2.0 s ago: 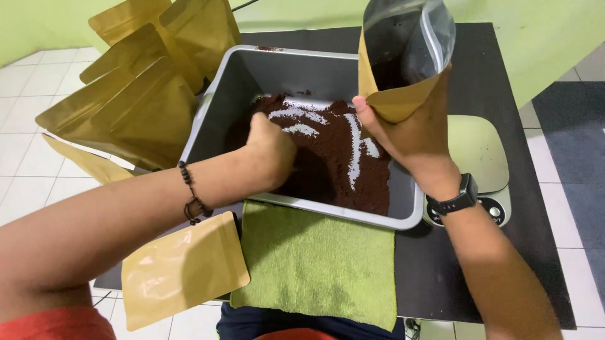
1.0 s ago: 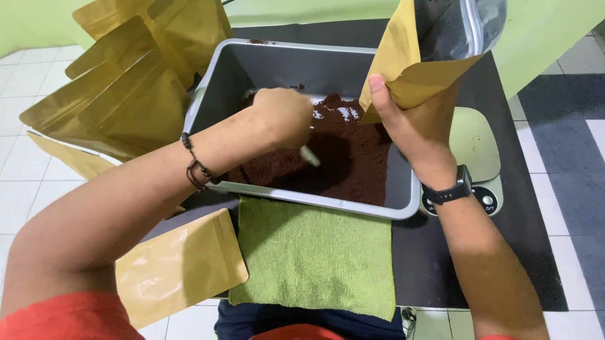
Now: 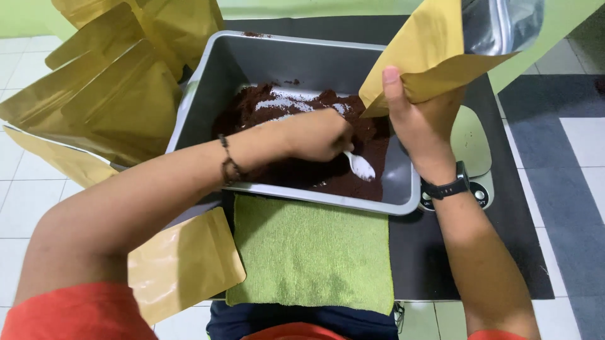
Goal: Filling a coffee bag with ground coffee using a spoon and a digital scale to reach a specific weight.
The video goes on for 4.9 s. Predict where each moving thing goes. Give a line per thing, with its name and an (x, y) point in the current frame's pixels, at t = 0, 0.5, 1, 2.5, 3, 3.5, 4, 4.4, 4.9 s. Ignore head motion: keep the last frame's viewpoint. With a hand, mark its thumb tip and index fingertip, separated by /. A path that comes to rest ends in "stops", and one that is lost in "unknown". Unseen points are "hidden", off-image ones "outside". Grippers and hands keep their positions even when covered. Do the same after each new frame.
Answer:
open kraft coffee pouch with foil lining: (446, 53) (461, 51) (455, 60) (424, 64) (430, 63) (433, 74) stops
white plastic spoon: (359, 165) (349, 128) (353, 124) hidden hidden hidden hidden hidden hidden
left hand: (351, 150)/(334, 150) (332, 117)/(326, 121) (327, 112)/(326, 118) (224, 87)/(239, 86) (232, 89)/(245, 85) (238, 84)/(262, 87) (262, 98)/(268, 89) (250, 105)/(257, 101) (233, 114)/(242, 110)
right hand: (387, 69)/(405, 60) (399, 66)/(416, 58) (409, 67)/(447, 54) (401, 58)/(444, 43) (400, 60)/(439, 44) (401, 65)/(435, 52) (400, 64)/(424, 52) (397, 63)/(425, 51) (399, 61)/(434, 49)

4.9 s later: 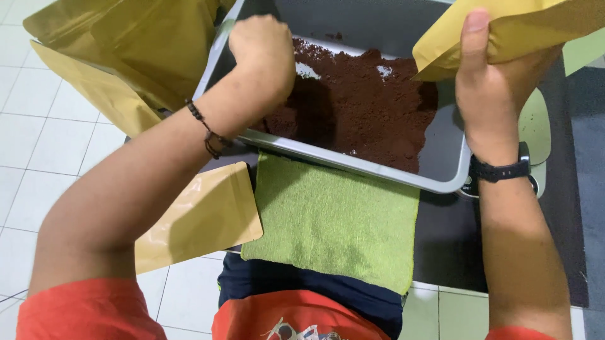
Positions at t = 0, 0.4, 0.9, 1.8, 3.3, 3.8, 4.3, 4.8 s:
open kraft coffee pouch with foil lining: (512, 30) (515, 30) (539, 22) (552, 10) outside outside outside outside
left hand: (269, 66)/(278, 63) (281, 80)/(280, 77) (373, 70)/(379, 82) (394, 79)/(384, 83) (401, 70)/(386, 74) (394, 73)/(381, 75) (398, 69)/(382, 71) (400, 74)/(384, 75)
right hand: (477, 14)/(527, 0) (478, 12)/outside (484, 15)/outside (470, 20)/(506, 5) (455, 23)/outside (461, 26)/outside (450, 27)/outside (463, 21)/outside

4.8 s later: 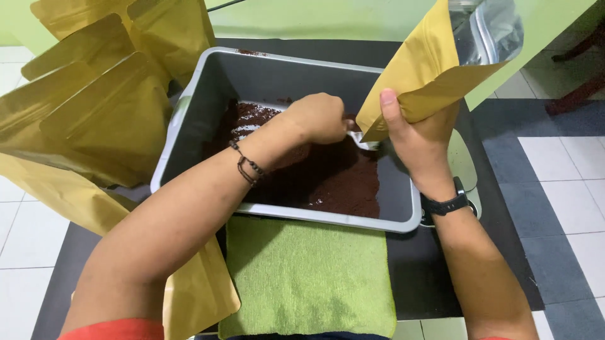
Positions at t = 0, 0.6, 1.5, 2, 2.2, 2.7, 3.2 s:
open kraft coffee pouch with foil lining: (441, 66) (433, 73) (451, 67) (453, 64) (451, 66) (449, 64) (444, 63)
white plastic spoon: (362, 140) (361, 160) (362, 139) (358, 141) (356, 123) (357, 128) (354, 123)
left hand: (349, 126)/(335, 127) (359, 141)/(349, 136) (349, 126)/(335, 125) (349, 125)/(337, 125) (347, 117)/(335, 117) stops
right hand: (393, 87)/(438, 63) (405, 84)/(443, 68) (397, 89)/(433, 69) (396, 84)/(444, 62) stops

